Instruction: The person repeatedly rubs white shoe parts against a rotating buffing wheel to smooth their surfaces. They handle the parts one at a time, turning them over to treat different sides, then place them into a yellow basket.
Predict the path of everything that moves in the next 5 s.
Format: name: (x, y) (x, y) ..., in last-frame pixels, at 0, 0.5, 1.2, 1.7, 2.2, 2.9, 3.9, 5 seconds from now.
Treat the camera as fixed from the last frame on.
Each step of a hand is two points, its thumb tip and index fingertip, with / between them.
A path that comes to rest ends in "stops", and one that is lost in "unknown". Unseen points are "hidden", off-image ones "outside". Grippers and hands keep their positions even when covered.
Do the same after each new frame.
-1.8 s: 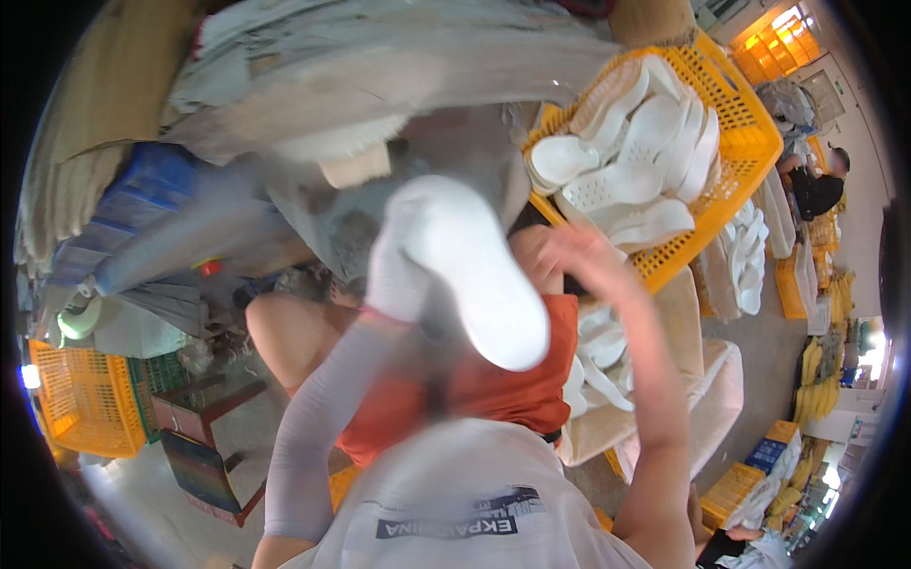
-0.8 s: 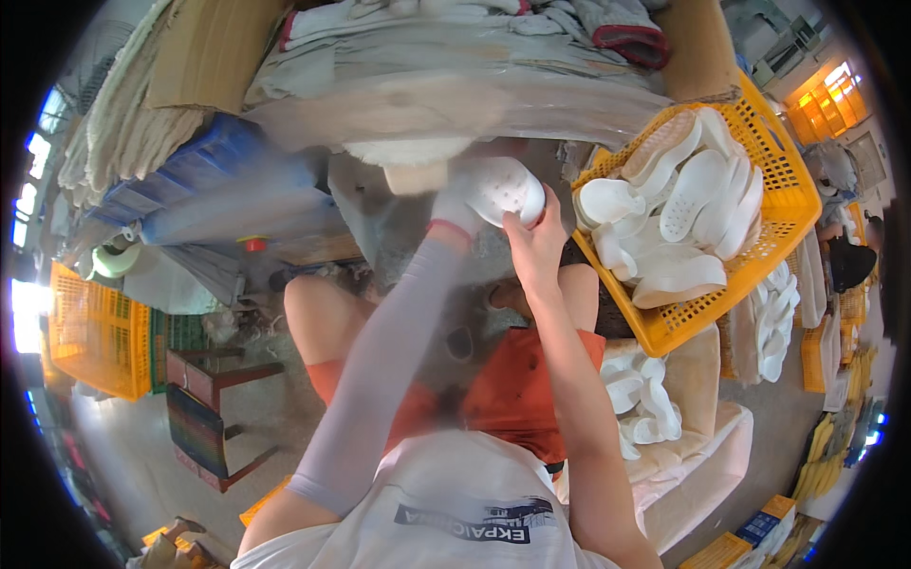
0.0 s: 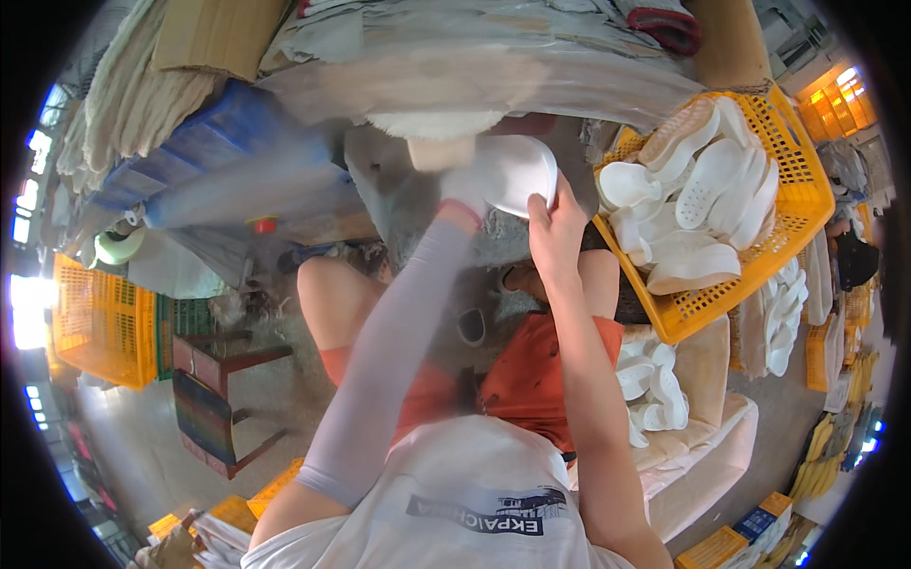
white shoe sole: (512, 174) (490, 204) (462, 197) (486, 210) (498, 228) (456, 184) (478, 258) hidden
left hand: (499, 176)/(490, 164) (488, 188)/(481, 178) (438, 163)/(456, 164) (468, 176)/(490, 178) (470, 169)/(483, 166) (454, 175)/(468, 170) (478, 252)/(470, 224) (589, 234)/(606, 242)
right hand: (539, 198)/(547, 169) (491, 192)/(503, 167) (445, 242)/(469, 233) (462, 258)/(489, 225) (451, 232)/(463, 195) (450, 194)/(464, 193) (497, 252)/(493, 235) (601, 315)/(606, 292)

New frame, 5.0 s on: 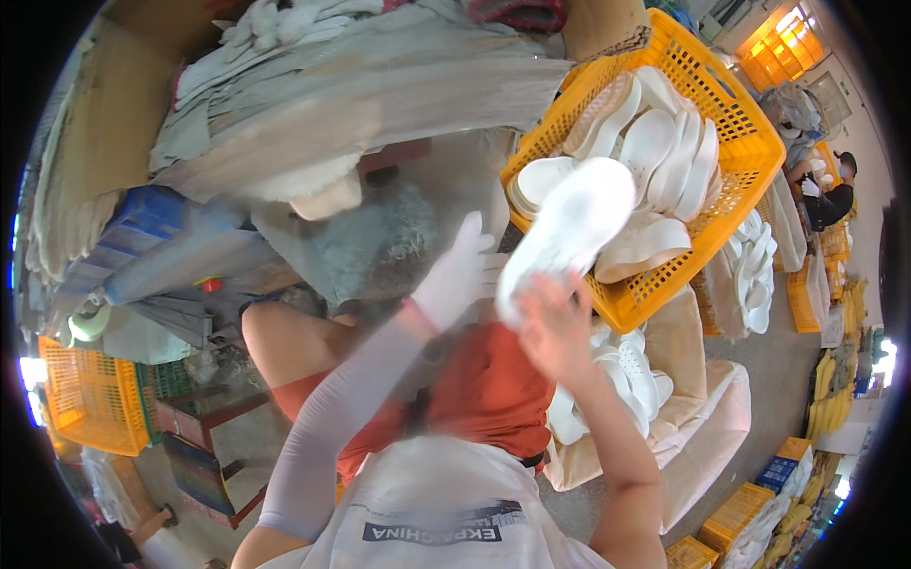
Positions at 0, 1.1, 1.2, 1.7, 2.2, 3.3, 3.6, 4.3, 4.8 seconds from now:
white shoe sole: (567, 239) (407, 250) (426, 236) (391, 203) (412, 248) (360, 259) (352, 224) (373, 262) (366, 301)
left hand: (496, 246)/(520, 248) (405, 202)/(408, 189) (408, 195)/(415, 183) (373, 211)/(367, 210) (407, 227)/(415, 226) (356, 222)/(387, 219) (350, 196)/(370, 187) (375, 234)/(366, 222) (362, 260)/(364, 238)
right hand: (532, 323)/(529, 300) (406, 196)/(428, 174) (428, 225)/(462, 186) (433, 209)/(429, 179) (419, 251)/(437, 224) (362, 304)/(378, 286) (367, 244)/(372, 228) (402, 286)/(400, 266) (386, 294)/(386, 263)

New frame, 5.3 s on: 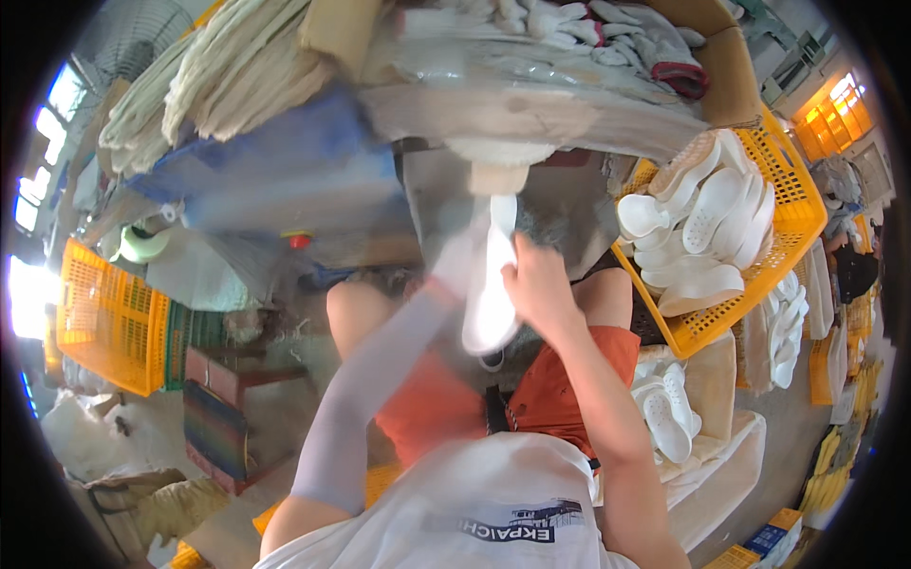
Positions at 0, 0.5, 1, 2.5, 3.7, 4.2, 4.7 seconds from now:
white shoe sole: (494, 276) (566, 289) (513, 264) (497, 214) (492, 258) (506, 265) (693, 390)
left hand: (487, 226)/(503, 227) (508, 260)/(518, 231) (497, 233)/(529, 250) (484, 194)/(496, 196) (435, 186)/(457, 182) (484, 225)/(488, 211) (532, 262)/(537, 268)
right hand: (512, 281)/(520, 251) (606, 313)/(604, 286) (508, 331)/(522, 286) (499, 236)/(514, 229) (511, 280)/(516, 250) (502, 258)/(499, 234) (732, 290)/(736, 265)

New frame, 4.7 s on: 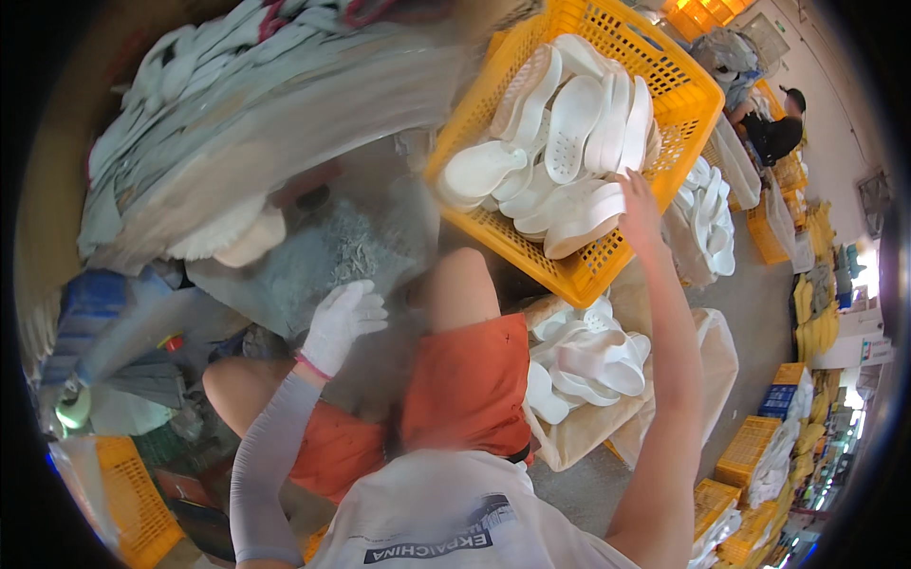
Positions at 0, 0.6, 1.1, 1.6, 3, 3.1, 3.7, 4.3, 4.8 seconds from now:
white shoe sole: (587, 220) (398, 283) (323, 219) (364, 222) (277, 267) (276, 269) (288, 258) (304, 284) (291, 253)
left hand: (355, 286)/(369, 286) (395, 266)/(398, 251) (321, 231)/(320, 240) (350, 211)/(342, 201) (281, 237)/(301, 238) (277, 238)/(304, 234) (275, 238)/(311, 230) (314, 226)/(308, 224) (303, 235)/(315, 219)
right hand: (623, 213)/(618, 184) (465, 333)/(468, 287) (332, 224)/(347, 206) (385, 259)/(390, 217) (282, 315)/(299, 290) (283, 317)/(302, 291) (295, 278)/(309, 253) (304, 325)/(303, 306) (294, 259)/(301, 250)

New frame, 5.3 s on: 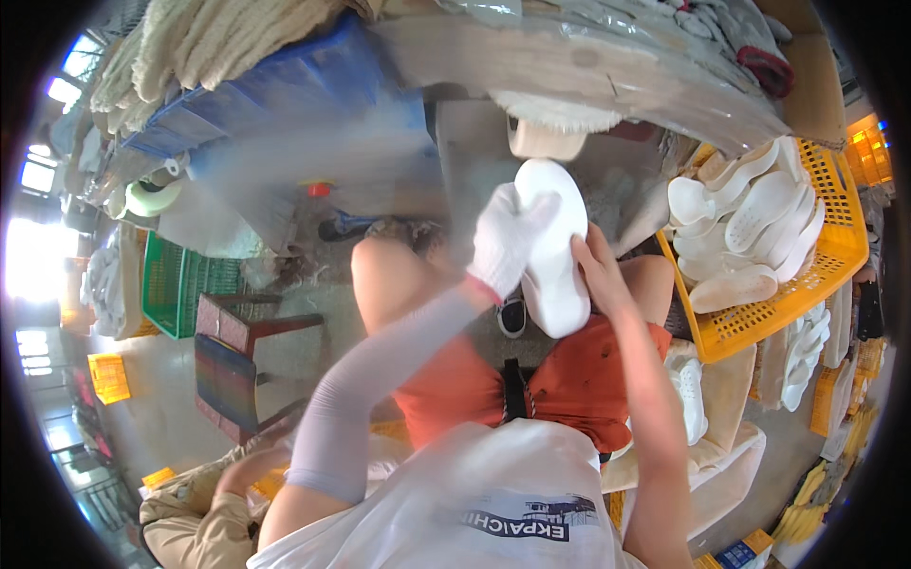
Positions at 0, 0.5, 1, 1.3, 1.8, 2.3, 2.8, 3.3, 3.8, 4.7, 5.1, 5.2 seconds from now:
white shoe sole: (552, 246) (527, 255) (580, 267) (537, 229) (546, 248) (676, 366) (713, 339) (697, 421) hidden hidden hidden hidden
white shoe sole: (696, 202) (696, 202) (696, 202) (696, 202) (696, 202) (696, 202) (736, 244) (756, 261) (659, 296) (557, 270) (564, 269) (556, 274)
left hand: (550, 200)/(533, 189) (492, 193)/(507, 182) (564, 228)/(558, 192) (487, 148)/(504, 138) (488, 149)/(525, 148) (682, 326)/(674, 322) (694, 280)/(705, 274) (740, 290)/(747, 259) (634, 225)/(620, 204) (565, 245)/(562, 234) (560, 252)/(555, 211) (566, 270)/(566, 237)
right hand: (561, 237)/(559, 223) (545, 294)/(545, 256) (597, 268)/(601, 254) (544, 220)/(552, 198) (545, 253)/(561, 222) (709, 205)/(712, 201) (751, 261)/(753, 252) (774, 276)/(770, 271) (688, 294)/(689, 284) (576, 258)/(584, 226) (583, 273)/(582, 261) (599, 272)/(603, 258)

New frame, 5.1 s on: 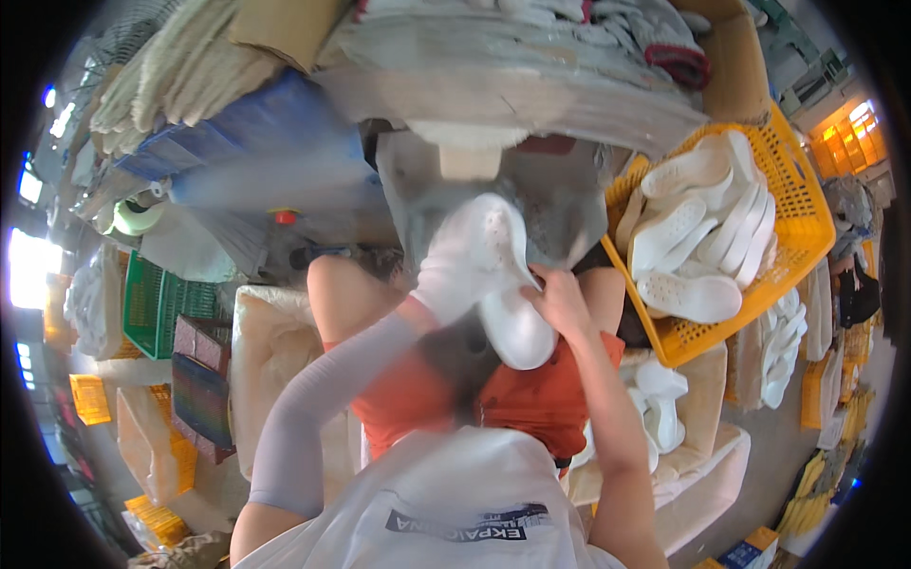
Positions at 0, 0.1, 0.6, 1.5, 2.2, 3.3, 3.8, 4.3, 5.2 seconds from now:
white shoe sole: (504, 282) (495, 286) (542, 190) (555, 204) (493, 234) (522, 243) (489, 208) (489, 195) (481, 207)
left hand: (499, 266)/(495, 229) (510, 284)/(509, 253) (525, 177)/(537, 172) (528, 195)/(521, 184) (497, 200)/(497, 199) (514, 227)/(523, 225) (466, 181)/(490, 185) (482, 177)/(492, 185) (472, 180)/(481, 178)
right hand: (525, 285)/(524, 274) (539, 283)/(542, 269) (549, 216)/(587, 197) (572, 235)/(591, 207) (512, 188)/(529, 169) (520, 326)/(532, 285) (459, 240)/(484, 228) (474, 221)/(499, 208) (474, 245)/(490, 231)

